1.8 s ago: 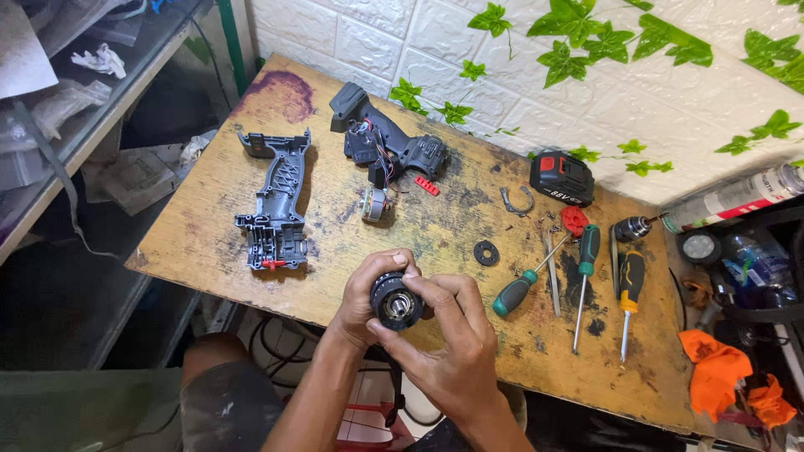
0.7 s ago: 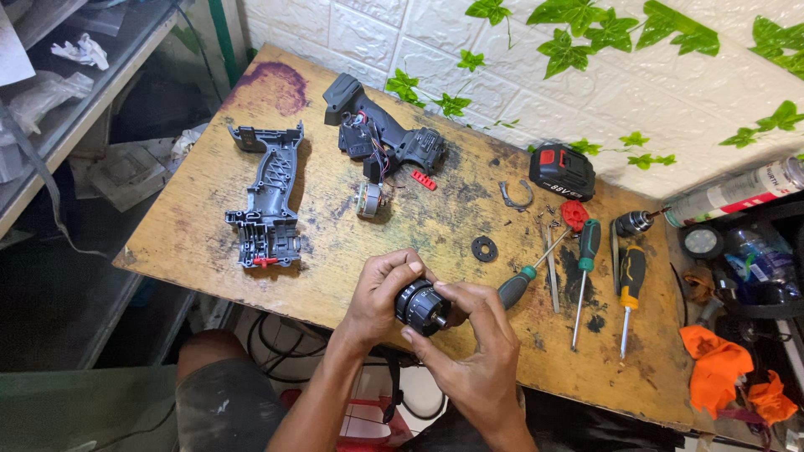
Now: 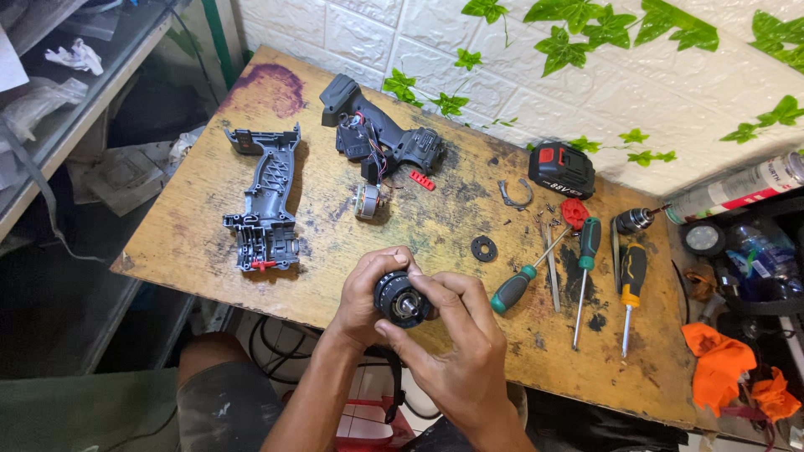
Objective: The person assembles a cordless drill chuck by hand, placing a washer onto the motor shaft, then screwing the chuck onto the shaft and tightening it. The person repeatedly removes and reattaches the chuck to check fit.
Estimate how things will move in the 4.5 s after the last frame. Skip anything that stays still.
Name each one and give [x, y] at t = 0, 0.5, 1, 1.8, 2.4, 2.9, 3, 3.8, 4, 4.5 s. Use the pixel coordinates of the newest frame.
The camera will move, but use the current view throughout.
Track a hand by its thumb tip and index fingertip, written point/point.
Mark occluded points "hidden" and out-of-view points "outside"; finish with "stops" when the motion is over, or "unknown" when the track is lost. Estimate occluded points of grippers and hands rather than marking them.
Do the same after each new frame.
drill gearbox with metal spindle: [396, 296] [398, 295] [397, 296] [396, 295] [397, 295] [417, 299] [417, 300] [433, 298] [434, 296] [397, 290]
black numbered clutch collar: [404, 305] [407, 304] [405, 303] [404, 301] [405, 301] [434, 306] [434, 305] [450, 301] [451, 299] [409, 297]
left hand: [403, 257]/[404, 275] [398, 268]/[408, 270] [398, 260]/[406, 265] [398, 257]/[406, 266] [398, 254]/[410, 281] [415, 263]/[428, 284] [414, 262]/[430, 284] [428, 266]/[435, 286] [429, 267]/[435, 286] [395, 250]/[409, 271]
right hand: [384, 323]/[414, 274] [386, 319]/[412, 270] [386, 320]/[407, 273] [382, 321]/[413, 273] [376, 318]/[422, 287] [413, 329]/[445, 291] [414, 328]/[444, 288] [435, 322]/[451, 280] [439, 317]/[449, 283] [404, 328]/[422, 263]

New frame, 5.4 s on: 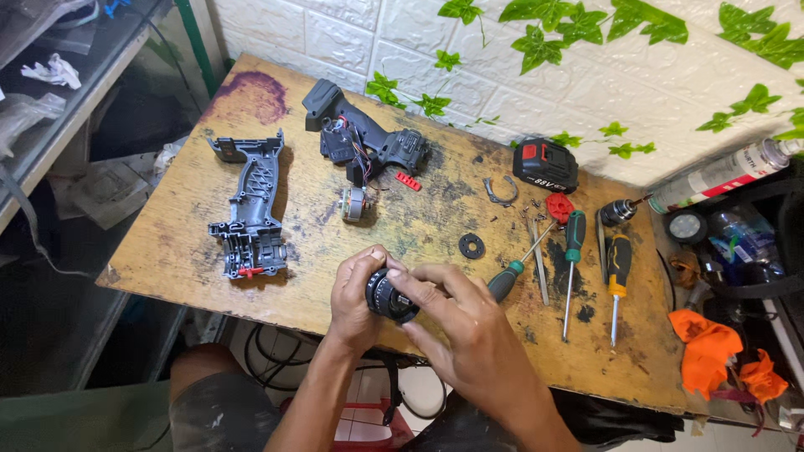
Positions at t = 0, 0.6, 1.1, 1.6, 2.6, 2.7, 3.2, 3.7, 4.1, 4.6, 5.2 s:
drill gearbox with metal spindle: [383, 291] [385, 291] [396, 291] [398, 290] [393, 289] [394, 289] [384, 287] [382, 289] [380, 289] [388, 284] [431, 292]
black numbered clutch collar: [397, 299] [401, 296] [420, 295] [420, 296] [413, 293] [412, 292] [399, 290] [390, 292] [389, 292] [396, 286] [432, 289]
left hand: [379, 251]/[392, 272] [379, 251]/[399, 272] [389, 253]/[408, 272] [391, 252]/[412, 270] [388, 251]/[406, 271] [390, 251]/[407, 272] [377, 249]/[399, 267] [378, 273]/[381, 259] [383, 275]/[380, 265] [370, 249]/[388, 262] [444, 320]/[422, 253]
right hand: [406, 326]/[394, 277] [384, 326]/[411, 280] [405, 324]/[431, 286] [412, 319]/[427, 274] [395, 336]/[418, 259] [395, 322]/[423, 267] [384, 321]/[421, 247] [369, 312]/[396, 262] [362, 311]/[396, 265] [376, 320]/[401, 254] [414, 307]/[436, 270]

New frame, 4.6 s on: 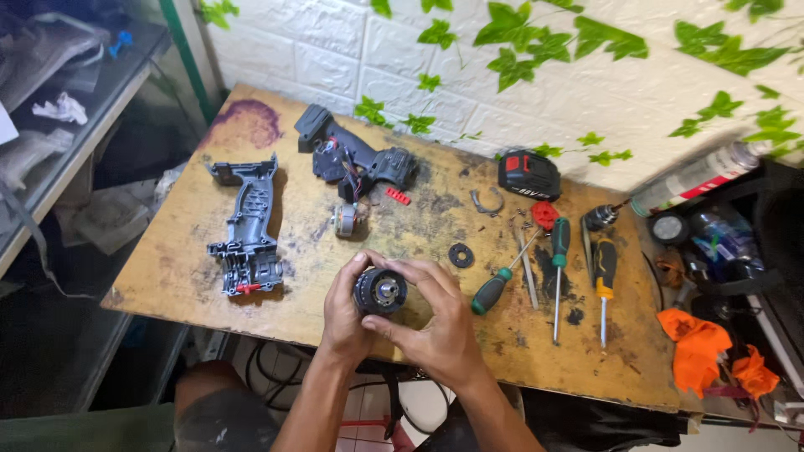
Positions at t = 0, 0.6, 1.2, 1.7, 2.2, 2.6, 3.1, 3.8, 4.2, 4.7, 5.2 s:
drill gearbox with metal spindle: [377, 290] [419, 295] [413, 288] [413, 289] [413, 290] [413, 290] [413, 286] [405, 293] [408, 291] stops
black numbered clutch collar: [384, 291] [419, 293] [413, 287] [413, 289] [413, 290] [413, 290] [413, 286] [405, 293] [408, 291] stops
left hand: [360, 257]/[377, 269] [431, 322]/[408, 259] [419, 316]/[402, 259] [424, 310]/[405, 264] [423, 311]/[405, 267] [427, 311]/[405, 268] [418, 306]/[405, 271] [411, 304]/[396, 267] [408, 298]/[398, 264] [410, 305]/[396, 268] [426, 302]/[401, 267]
right hand: [365, 323]/[388, 260] [403, 311]/[424, 275] [436, 307]/[435, 273] [435, 289]/[425, 281] [435, 282]/[420, 272] [431, 275]/[418, 281] [409, 303]/[418, 262] [397, 312]/[402, 271] [397, 309]/[406, 272] [397, 308]/[406, 273] [402, 311]/[410, 262]

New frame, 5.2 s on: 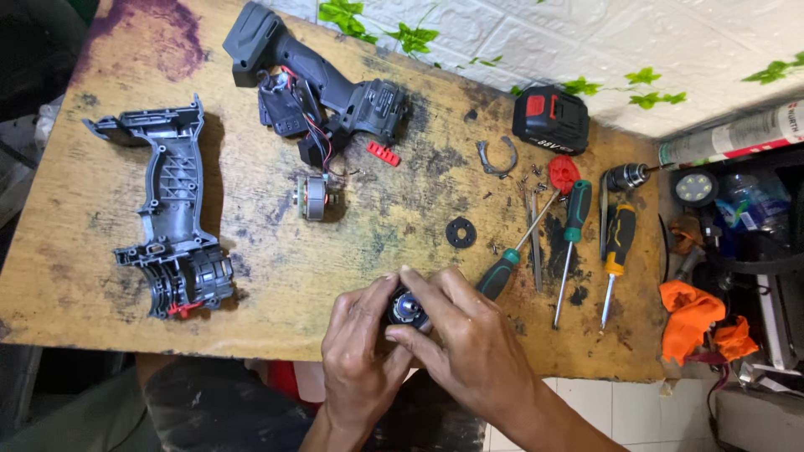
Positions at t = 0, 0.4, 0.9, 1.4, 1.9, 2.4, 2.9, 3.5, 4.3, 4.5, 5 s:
drill gearbox with metal spindle: [404, 309] [409, 308] [410, 306] [412, 300] [407, 306] [413, 305] [405, 308] [408, 316] [391, 310] [389, 304] [389, 299]
black numbered clutch collar: [406, 309] [410, 307] [411, 306] [413, 300] [408, 306] [414, 305] [406, 308] [425, 310] [416, 318] [416, 308] [411, 299]
left hand: [422, 326]/[391, 279] [423, 320]/[396, 279] [430, 317]/[394, 278] [427, 319]/[395, 278] [421, 317]/[392, 282] [417, 325]/[394, 281] [413, 322]/[391, 280] [413, 331]/[423, 274] [358, 273]/[384, 276] [367, 274]/[386, 270] [376, 266]/[399, 273]
right hand: [391, 336]/[402, 271] [394, 334]/[417, 287] [393, 333]/[417, 279] [396, 320]/[413, 272] [427, 284]/[403, 278] [403, 323]/[408, 274] [388, 332]/[401, 279] [429, 330]/[430, 282] [447, 299]/[406, 268] [443, 286]/[406, 273] [434, 295]/[410, 272]

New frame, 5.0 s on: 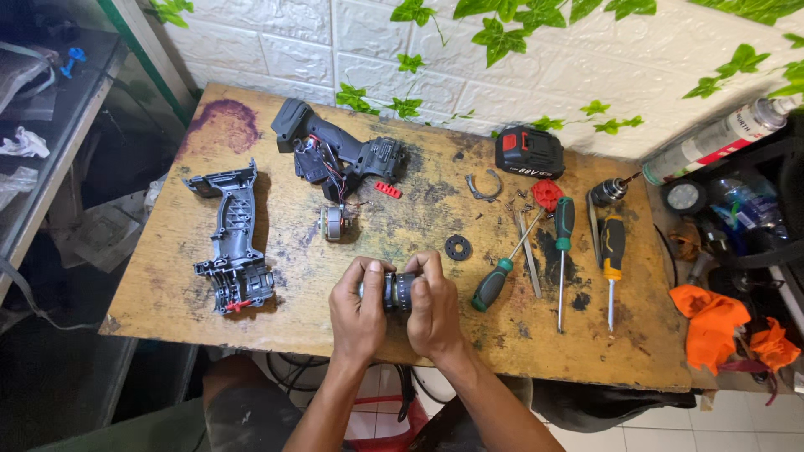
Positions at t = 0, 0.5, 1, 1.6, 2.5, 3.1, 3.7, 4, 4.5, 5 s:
drill gearbox with metal spindle: [387, 291] [391, 296] [381, 296] [386, 302] [379, 295] [346, 293] [360, 308] [362, 311] [362, 308] [372, 291]
black numbered clutch collar: [406, 291] [408, 299] [406, 301] [403, 304] [410, 302] [429, 268] stops
left hand: [373, 263]/[395, 271] [370, 270]/[395, 275] [376, 281]/[391, 263] [363, 275]/[394, 278] [352, 262]/[376, 273] [333, 264]/[357, 263] [357, 274]/[382, 252] [357, 273]/[385, 254] [356, 271]/[385, 255] [370, 285]/[390, 255]
right hand: [420, 281]/[406, 274] [424, 286]/[416, 274] [423, 286]/[410, 273] [420, 292]/[407, 279] [384, 312]/[413, 277] [427, 275]/[437, 241] [398, 282]/[433, 255] [414, 276]/[421, 273] [410, 278]/[418, 279] [449, 266]/[421, 266]

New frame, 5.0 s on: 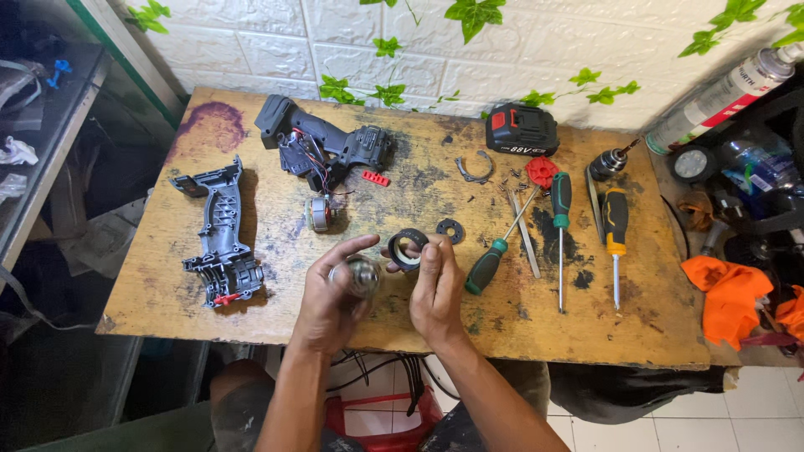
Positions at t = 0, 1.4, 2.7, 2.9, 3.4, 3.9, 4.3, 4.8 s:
drill gearbox with metal spindle: [357, 276] [366, 262] stops
black numbered clutch collar: [408, 249] [422, 243] [438, 262] [443, 262] [449, 269] [442, 281] [434, 280] [441, 288]
left hand: [350, 268]/[375, 240] [383, 284]/[361, 223] [434, 271]/[425, 252] [437, 275]/[429, 249] [444, 281]/[443, 241] [448, 287]/[451, 262] [437, 279]/[445, 256] [447, 296]/[454, 269]
right hand: [434, 246]/[407, 248] [450, 237]/[420, 241] [446, 268]/[446, 247] [450, 267]/[453, 249] [454, 267]/[453, 250] [449, 282]/[453, 274] [437, 291]/[432, 278] [444, 298]/[433, 279]

